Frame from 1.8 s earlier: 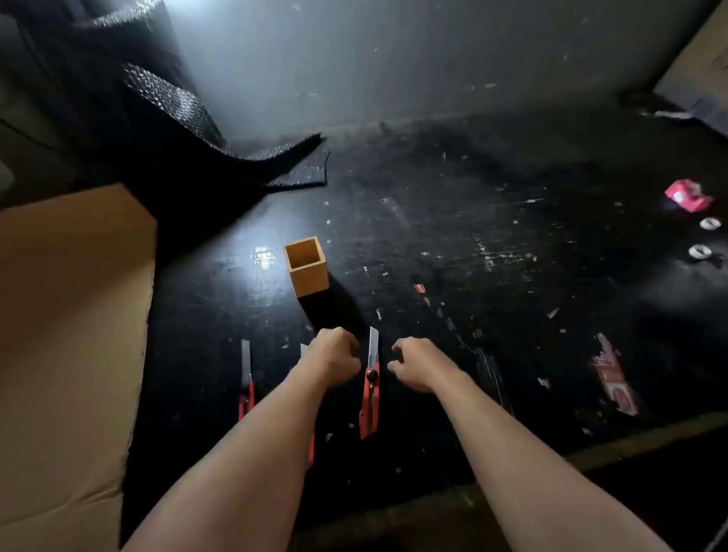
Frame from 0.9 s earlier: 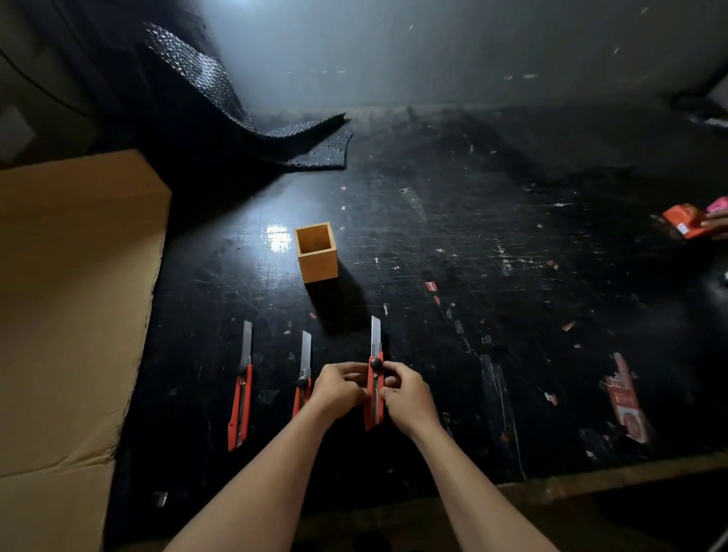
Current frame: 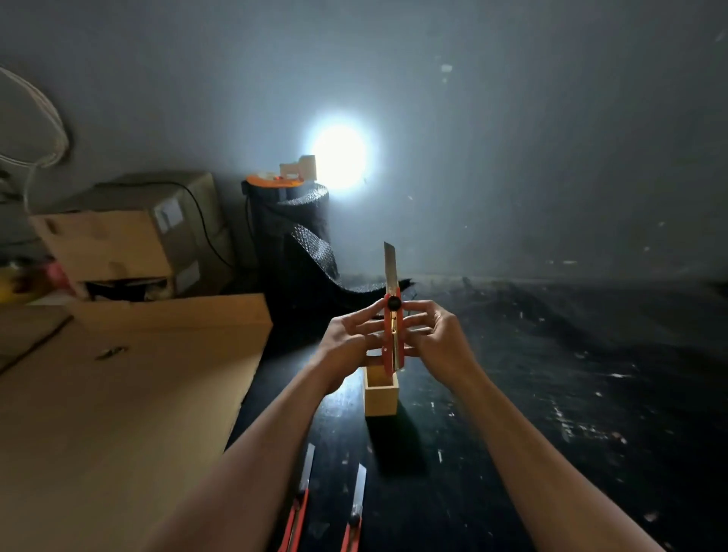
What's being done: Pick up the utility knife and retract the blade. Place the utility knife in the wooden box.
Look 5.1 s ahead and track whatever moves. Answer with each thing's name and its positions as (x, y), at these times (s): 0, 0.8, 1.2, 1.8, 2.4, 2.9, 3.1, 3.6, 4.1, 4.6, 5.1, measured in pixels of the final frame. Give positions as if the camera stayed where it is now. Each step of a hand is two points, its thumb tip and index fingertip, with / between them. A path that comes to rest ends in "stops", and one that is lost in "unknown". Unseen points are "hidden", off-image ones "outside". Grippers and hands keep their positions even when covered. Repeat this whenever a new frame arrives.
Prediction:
red utility knife: (392, 319) (392, 241) (394, 235) (395, 228) (392, 232) (390, 232) (389, 239) (387, 280) (389, 320) (382, 362) (375, 369)
left hand: (389, 343)/(393, 304) (379, 267)/(388, 227) (388, 253)/(390, 214) (385, 247)/(388, 204) (387, 251)/(385, 208) (386, 250)/(382, 209) (385, 257)/(384, 217) (378, 294)/(380, 261) (369, 359)/(362, 341) (377, 382)/(369, 362) (375, 385)/(371, 366)
right hand: (395, 325)/(401, 309) (395, 228)/(392, 218) (396, 241)/(393, 234) (393, 257)/(391, 247) (395, 256)/(393, 249) (391, 258)/(391, 248) (397, 251)/(402, 232) (392, 255)/(393, 248) (394, 310)/(395, 305) (387, 354)/(386, 349) (380, 361)/(379, 359)

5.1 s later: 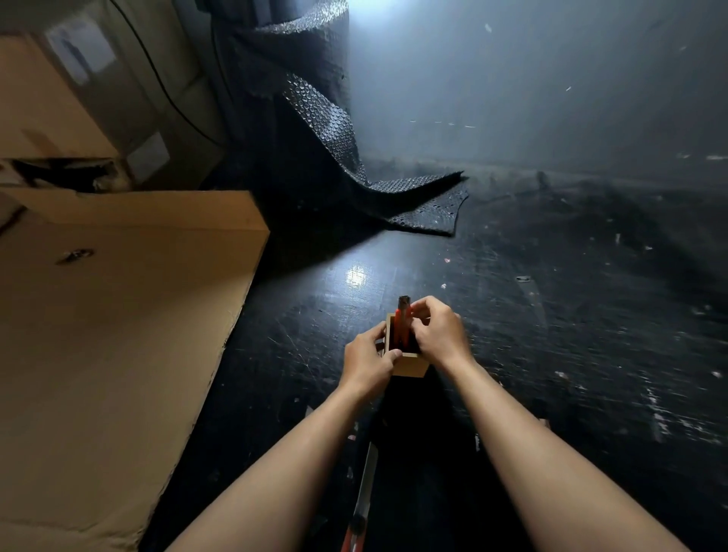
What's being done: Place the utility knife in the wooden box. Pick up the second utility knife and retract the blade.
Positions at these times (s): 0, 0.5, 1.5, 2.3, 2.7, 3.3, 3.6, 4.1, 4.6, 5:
red utility knife: (402, 324) (420, 333) stops
red utility knife: (359, 514) (359, 514) outside (449, 400) (570, 292) (607, 290) (630, 305) (632, 303) (651, 297) (634, 278)
left hand: (400, 352)/(397, 322) (387, 379)/(372, 343) outside/(370, 521) (416, 366)/(444, 318) (447, 269)/(487, 202) (464, 253)/(506, 172) (464, 237)/(527, 151) (493, 231)/(531, 135) (500, 219)/(531, 115) (489, 213)/(514, 105)
right hand: (411, 317)/(409, 313) (439, 340)/(444, 318) outside/(367, 531) (444, 340)/(457, 304) (540, 153)/(539, 139) (552, 178)/(524, 150) (558, 211)/(529, 177) (535, 283)/(510, 249) (525, 299)/(503, 255) (513, 289)/(504, 239)

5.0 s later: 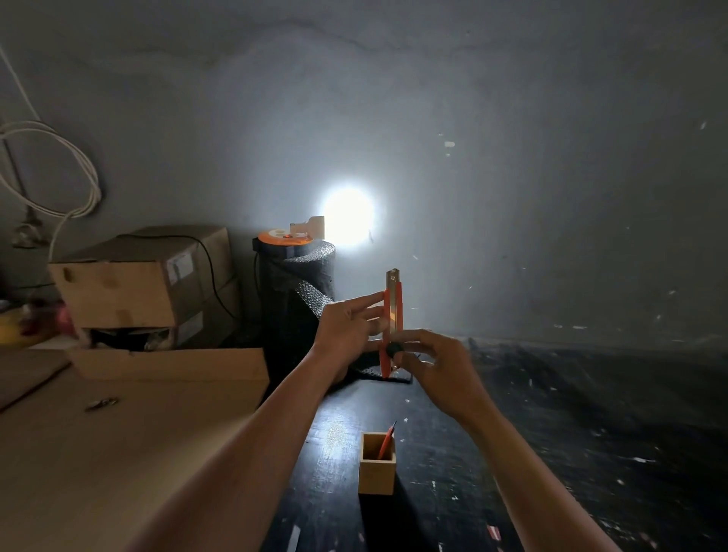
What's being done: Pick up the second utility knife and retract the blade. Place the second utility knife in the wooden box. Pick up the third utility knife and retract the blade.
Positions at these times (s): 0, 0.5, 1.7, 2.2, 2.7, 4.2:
red utility knife: (391, 323) (394, 319) (386, 360) (384, 381) (373, 427) (369, 434)
red utility knife: (293, 539) (293, 539) (293, 539) (293, 539) hidden outside
left hand: (385, 327)/(389, 298) (386, 324)/(392, 295) (376, 362)/(384, 339) (361, 405)/(360, 387) (378, 458)/(359, 430) outside
right hand: (394, 349)/(390, 334) (396, 345)/(399, 335) (394, 332)/(395, 325) (390, 366)/(392, 363) (380, 414)/(380, 411) outside

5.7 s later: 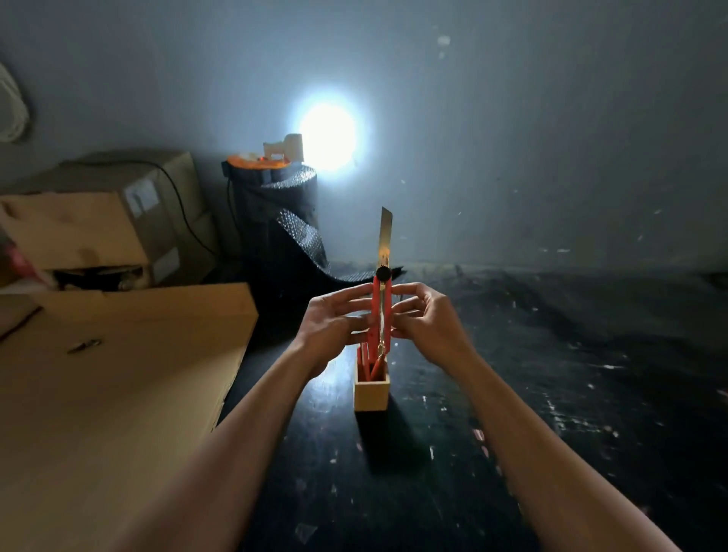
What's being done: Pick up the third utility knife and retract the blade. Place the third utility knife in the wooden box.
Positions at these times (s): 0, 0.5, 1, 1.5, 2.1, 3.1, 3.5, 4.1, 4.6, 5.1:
red utility knife: (381, 294) (396, 243) (395, 234) (404, 224) (406, 224) (394, 276) (381, 300) (374, 341) (379, 346) (380, 348)
left hand: (370, 326)/(378, 295) (381, 276)/(386, 246) (386, 249)/(386, 218) (391, 241)/(391, 209) (392, 238)/(392, 209) (381, 294)/(383, 267) (368, 329)/(363, 316) (374, 378)/(354, 358) (377, 378)/(361, 355) (372, 382)/(360, 357)
right hand: (380, 310)/(388, 294) (397, 230)/(394, 224) (396, 258)/(391, 249) (403, 260)/(398, 254) (403, 258)/(405, 252) (400, 258)/(400, 251) (385, 294)/(387, 291) (383, 344)/(382, 340) (382, 352)/(383, 351) (385, 353)/(384, 353)

